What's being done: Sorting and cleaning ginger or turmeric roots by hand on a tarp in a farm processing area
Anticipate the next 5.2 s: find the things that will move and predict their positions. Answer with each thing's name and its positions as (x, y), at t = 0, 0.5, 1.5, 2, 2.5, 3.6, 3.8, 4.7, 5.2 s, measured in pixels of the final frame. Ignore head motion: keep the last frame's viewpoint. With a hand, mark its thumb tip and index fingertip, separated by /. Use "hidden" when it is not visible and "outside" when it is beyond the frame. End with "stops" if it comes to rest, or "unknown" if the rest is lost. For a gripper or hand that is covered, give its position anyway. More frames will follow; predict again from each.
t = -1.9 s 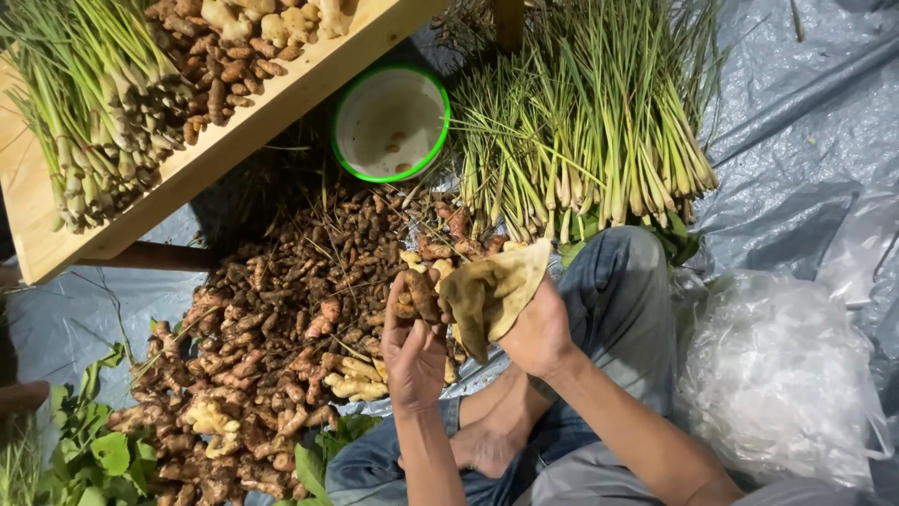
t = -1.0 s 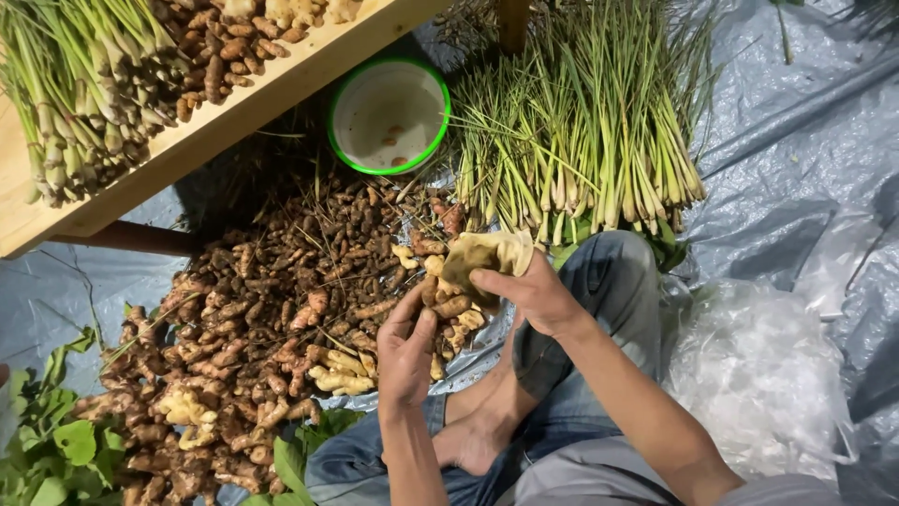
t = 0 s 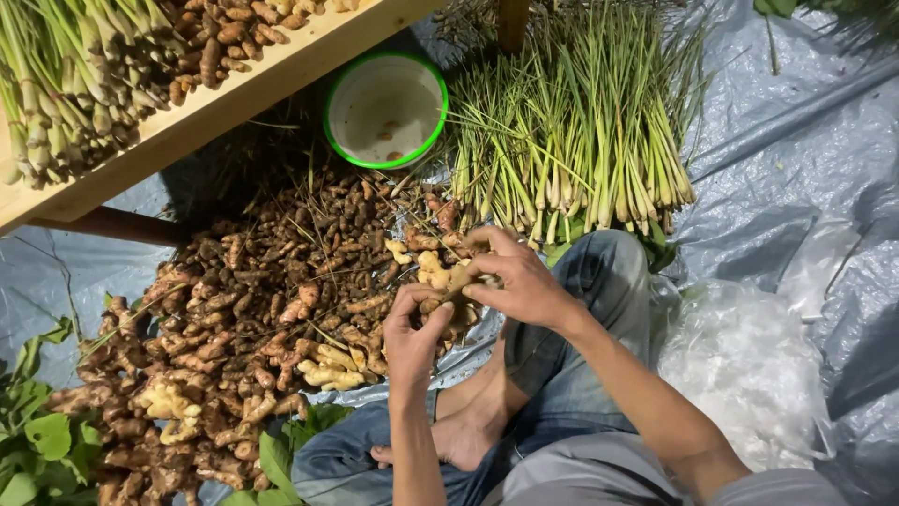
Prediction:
stained yellow cloth: (475, 281) (499, 315) (458, 295) (454, 295) (458, 308) (467, 316) (471, 315) (474, 318) (477, 324)
brown turmeric root: (444, 292) (436, 299) (431, 292) (425, 291) (424, 289) (420, 287) (421, 288) (430, 302) (425, 297)
left hand: (451, 302)/(442, 299) (422, 301)/(421, 269) (434, 312)/(426, 269) (446, 296)/(418, 252) (435, 294)/(417, 255) (415, 290)/(415, 270) (415, 294)/(417, 272) (427, 304)/(438, 282) (443, 311)/(431, 264)
right hand: (468, 289)/(467, 284) (464, 282)/(459, 286) (458, 286)/(452, 292) (447, 290)/(441, 294) (449, 284)/(447, 282) (454, 293)/(461, 296) (456, 290)/(462, 293) (449, 295)/(458, 303) (449, 294)/(457, 300)

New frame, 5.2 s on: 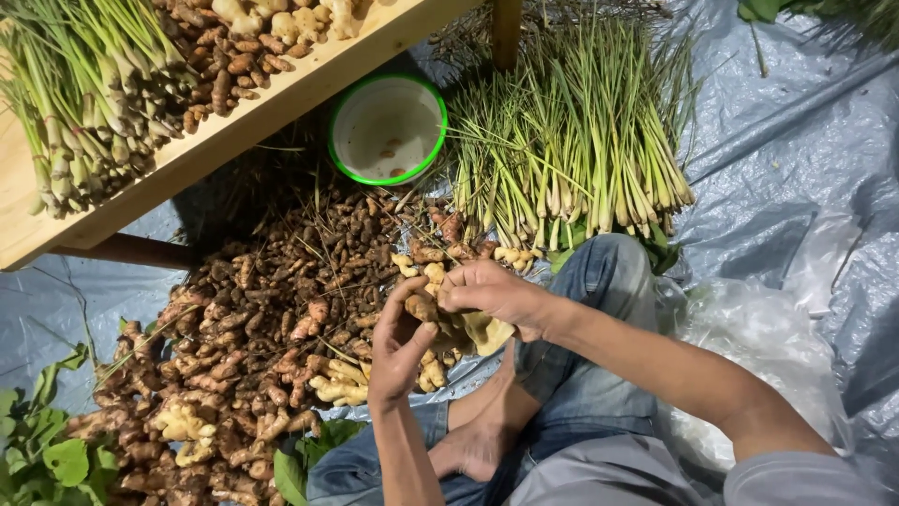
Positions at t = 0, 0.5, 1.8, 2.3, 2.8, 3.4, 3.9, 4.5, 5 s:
stained yellow cloth: (473, 330) (473, 331) (467, 336) (459, 341) (459, 344) (461, 348) (455, 348) (447, 332) (445, 309)
brown turmeric root: (421, 306) (428, 318) (428, 308) (412, 321) (425, 323) (421, 339) (418, 347) (410, 347) (415, 312)
left hand: (440, 319)/(427, 274) (431, 327)/(436, 306) (406, 291)/(434, 280) (407, 285)/(424, 295) (424, 283)/(444, 291) (421, 306)/(429, 293) (418, 324)/(422, 307) (403, 307)/(420, 328) (397, 293)/(426, 288)
right hand: (445, 302)/(453, 308) (447, 306)/(455, 311) (440, 303)/(446, 305) (437, 323)/(440, 319) (438, 321)/(443, 327) (430, 327)/(438, 329) (429, 318)/(437, 321) (424, 339)/(427, 314) (435, 307)/(435, 300)

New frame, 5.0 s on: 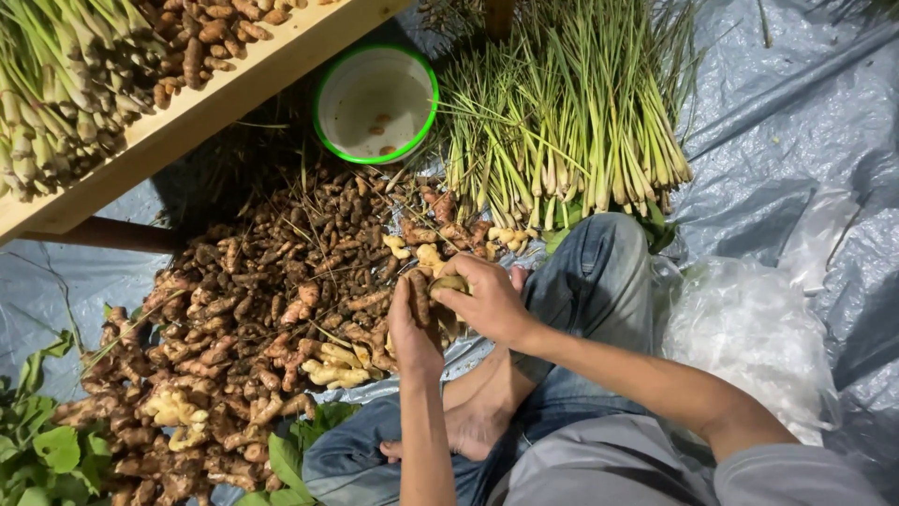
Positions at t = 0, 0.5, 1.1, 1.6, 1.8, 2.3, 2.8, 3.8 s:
right hand: (439, 292)/(439, 286) (433, 287)/(433, 287) (430, 289)/(435, 288) (427, 281)/(432, 280) (426, 281)/(428, 279) (421, 292)/(418, 283) (421, 287)/(424, 287) (429, 290)/(430, 291)

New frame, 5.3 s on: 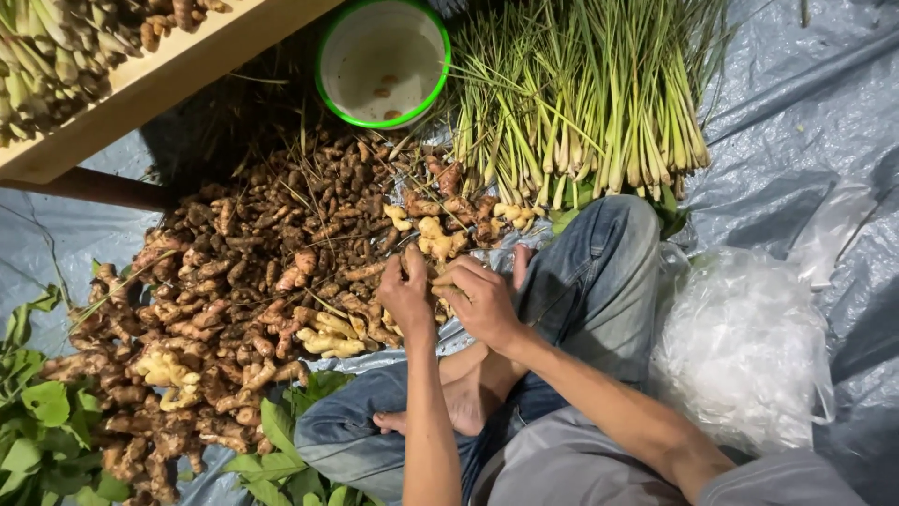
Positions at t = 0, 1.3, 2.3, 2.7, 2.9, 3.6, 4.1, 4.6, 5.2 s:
stained yellow cloth: (445, 288) (452, 281) (444, 256) (445, 232) (458, 281) (431, 261) (442, 255) (435, 258) (445, 256)
brown turmeric root: (414, 267) (400, 263) (414, 262) (407, 250) (395, 251) (408, 259) (405, 264) (411, 258) (405, 256)
left hand: (417, 250)/(420, 271) (373, 262)/(378, 249) (412, 269)/(406, 246) (387, 260)/(385, 236) (374, 260)/(375, 235) (405, 268)/(400, 238) (398, 267)/(391, 244) (410, 265)/(405, 237) (387, 260)/(386, 235)
right hand: (435, 284)/(437, 288) (444, 258)/(443, 251) (424, 262)/(416, 252) (443, 271)/(430, 270) (468, 245)/(457, 245) (414, 266)/(411, 248) (425, 277)/(422, 280) (419, 264)/(421, 253) (421, 291)/(421, 295)

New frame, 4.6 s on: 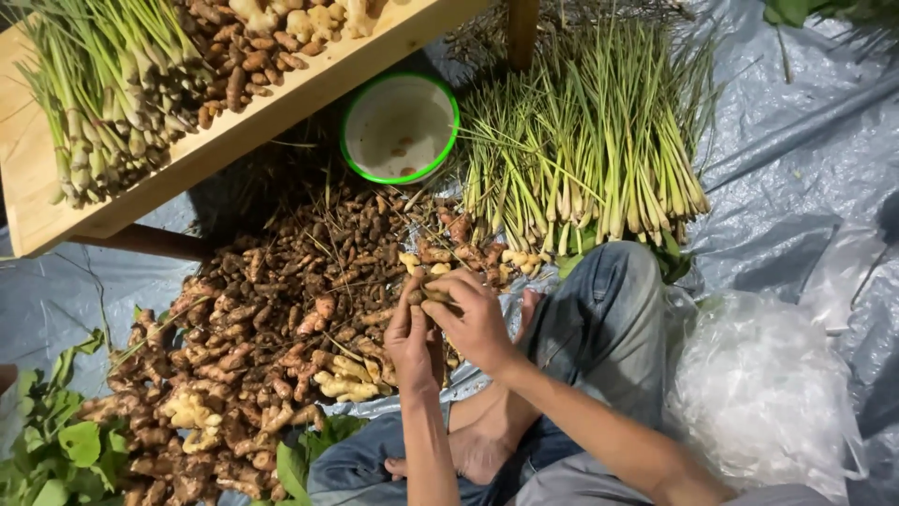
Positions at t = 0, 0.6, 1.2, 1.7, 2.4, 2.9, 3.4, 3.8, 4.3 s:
stained yellow cloth: (438, 295) (449, 293) (453, 301) (438, 285) (462, 285) (428, 283) (445, 292) (454, 287) (458, 286)
brown turmeric root: (417, 297) (412, 294) (412, 297) (411, 294) (413, 304) (416, 312) (422, 317) (443, 326) hidden
left hand: (416, 303)/(411, 277) (395, 298)/(394, 275) (393, 298)/(394, 281) (404, 293)/(392, 284) (369, 294)/(395, 308) (392, 285)/(412, 283) (399, 295)/(408, 333) (428, 301)/(434, 303) (424, 303)/(415, 301)
right hand: (424, 302)/(426, 291) (427, 327)/(427, 331) (453, 297)/(452, 294) (429, 311)/(429, 306) (468, 265)/(457, 262) (422, 312)/(407, 306) (459, 277)/(449, 264) (474, 266)/(463, 251) (480, 261)/(470, 251)

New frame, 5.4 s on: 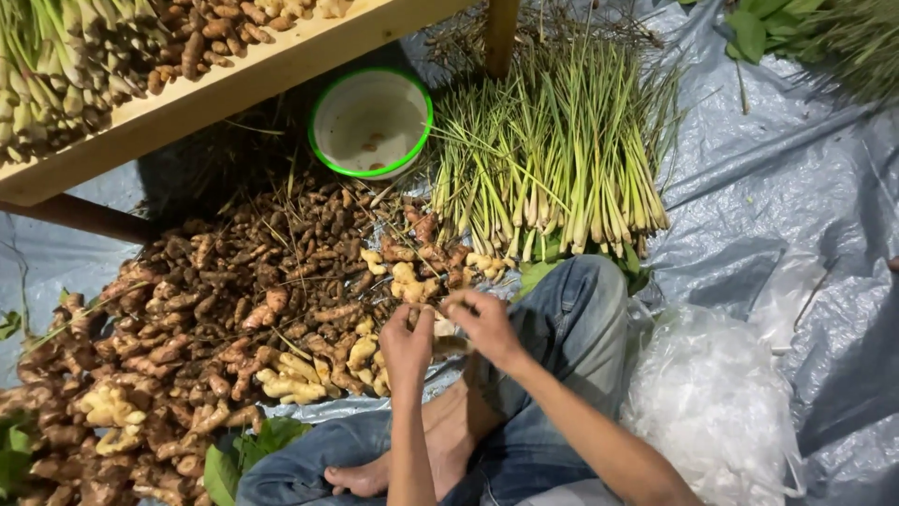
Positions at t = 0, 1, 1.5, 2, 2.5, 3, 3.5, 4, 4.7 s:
stained yellow cloth: (441, 320) (448, 315) (433, 316) (449, 304) (451, 310) (459, 299) (466, 295) (463, 304) (430, 369)
left hand: (440, 315)/(441, 317) (460, 344)/(449, 330) (451, 322)/(442, 312) (469, 339)/(463, 306) (420, 315)/(396, 304) (421, 323)/(424, 322) (439, 335)/(437, 314) (486, 340)/(482, 316) (445, 329)/(449, 321)
right hand: (448, 310)/(439, 307) (445, 300)/(436, 294) (438, 329)/(439, 324) (451, 313)/(439, 299) (473, 309)/(460, 297) (498, 308)/(484, 296) (505, 301)/(489, 291) (474, 291)/(452, 277) (410, 357)/(393, 320)

